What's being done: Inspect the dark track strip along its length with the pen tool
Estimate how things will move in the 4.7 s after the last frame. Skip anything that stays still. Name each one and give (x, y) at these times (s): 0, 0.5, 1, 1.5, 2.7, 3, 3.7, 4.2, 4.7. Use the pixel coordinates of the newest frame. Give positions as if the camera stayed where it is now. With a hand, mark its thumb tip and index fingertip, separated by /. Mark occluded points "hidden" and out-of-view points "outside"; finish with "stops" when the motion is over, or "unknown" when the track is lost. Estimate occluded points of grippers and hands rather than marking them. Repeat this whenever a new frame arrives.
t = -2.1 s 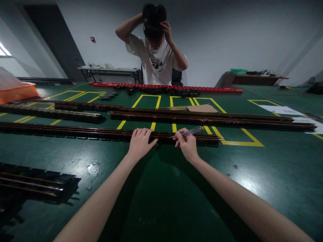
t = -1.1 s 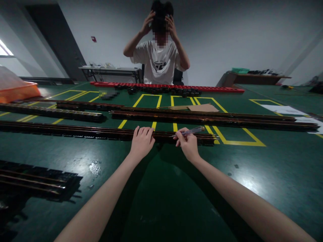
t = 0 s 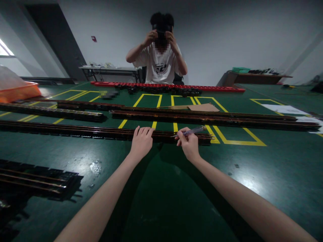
left hand: (150, 136)/(154, 130) (150, 136)/(154, 130) (149, 136)/(154, 130) (149, 136)/(154, 130) (158, 137)/(154, 131) (157, 136)/(154, 131) (154, 136)/(157, 130) (150, 135)/(156, 130) (149, 136)/(156, 130)

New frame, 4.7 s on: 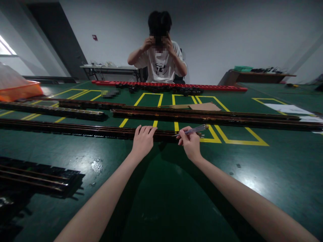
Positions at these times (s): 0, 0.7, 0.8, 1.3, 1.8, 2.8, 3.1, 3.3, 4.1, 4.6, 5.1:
long dark track strip: (101, 132) (101, 132) (101, 132) (101, 132) (101, 132) (108, 132) (108, 132) (108, 132) (100, 131) stops
left hand: (150, 135)/(157, 129) (150, 135)/(156, 129) (150, 135)/(156, 129) (149, 135)/(157, 129) (153, 136)/(157, 130) (160, 136)/(155, 131) (159, 136)/(156, 130) (158, 135)/(156, 130) (154, 134)/(157, 129) stops

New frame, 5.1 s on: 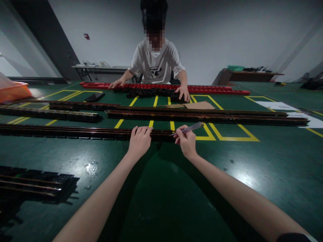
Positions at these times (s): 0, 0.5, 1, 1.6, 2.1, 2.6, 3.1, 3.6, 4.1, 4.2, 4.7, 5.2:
left hand: (148, 134)/(152, 129) (148, 135)/(152, 129) (147, 135)/(152, 129) (146, 135)/(152, 129) (147, 136)/(152, 129) (157, 137)/(152, 130) (155, 137)/(152, 130) (151, 135)/(153, 129) (148, 135)/(153, 129) stops

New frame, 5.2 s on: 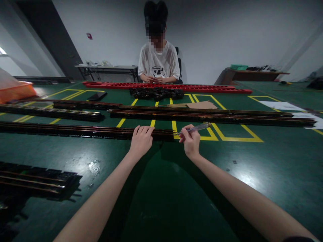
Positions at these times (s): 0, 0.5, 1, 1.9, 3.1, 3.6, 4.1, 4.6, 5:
translucent purple pen tool: (195, 129) (195, 129) (203, 128) (164, 146) (178, 140) (182, 139) (182, 142) (182, 143) (187, 146)
long dark track strip: (92, 132) (83, 131) (73, 130) (78, 133) (99, 133) (112, 134) (120, 134) (124, 135) (132, 135)
right hand: (182, 128)/(182, 133) (182, 128)/(182, 132) (189, 126)/(188, 130) (162, 140)/(159, 139) (177, 137)/(175, 135) (187, 137)/(182, 134) (186, 138)/(182, 136) (183, 139)/(181, 137) (188, 142)/(186, 139)

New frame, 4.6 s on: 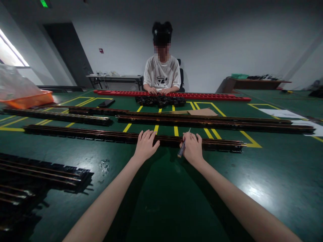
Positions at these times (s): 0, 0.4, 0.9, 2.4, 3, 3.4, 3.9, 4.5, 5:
translucent purple pen tool: (183, 147) (188, 149) (193, 146) (186, 149) (187, 148) (188, 148) (192, 145) (192, 146) (190, 146)
long dark track strip: (131, 138) (138, 138) (150, 139) (174, 142) (183, 142) (192, 143) (199, 143) (206, 144) (208, 144)
right hand: (184, 143)/(183, 141) (189, 145)/(187, 143) (196, 144)/(193, 141) (192, 144)/(186, 143) (190, 144)/(186, 142) (188, 145)/(187, 143) (195, 145)/(191, 140) stops

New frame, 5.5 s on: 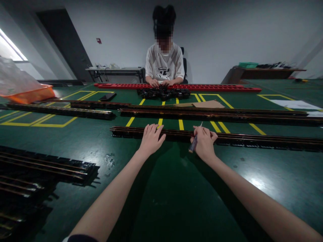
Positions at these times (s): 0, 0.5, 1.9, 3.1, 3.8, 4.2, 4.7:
translucent purple pen tool: (195, 141) (193, 144) (194, 140) (191, 140) (167, 133) (156, 129) (153, 128)
long dark track strip: (217, 138) (221, 139) (229, 139) (223, 138) (214, 137) (204, 136) (206, 137)
left hand: (165, 134)/(162, 126) (166, 135)/(164, 126) (165, 133)/(162, 126) (161, 129)/(161, 129) (135, 123)/(140, 126) (129, 121)/(134, 123) (136, 123)/(140, 127)
right hand: (195, 138)/(192, 134) (192, 140)/(190, 136) (195, 138)/(193, 134) (186, 135)/(187, 134) (154, 125)/(152, 129) (143, 125)/(140, 133) (141, 127)/(142, 129)

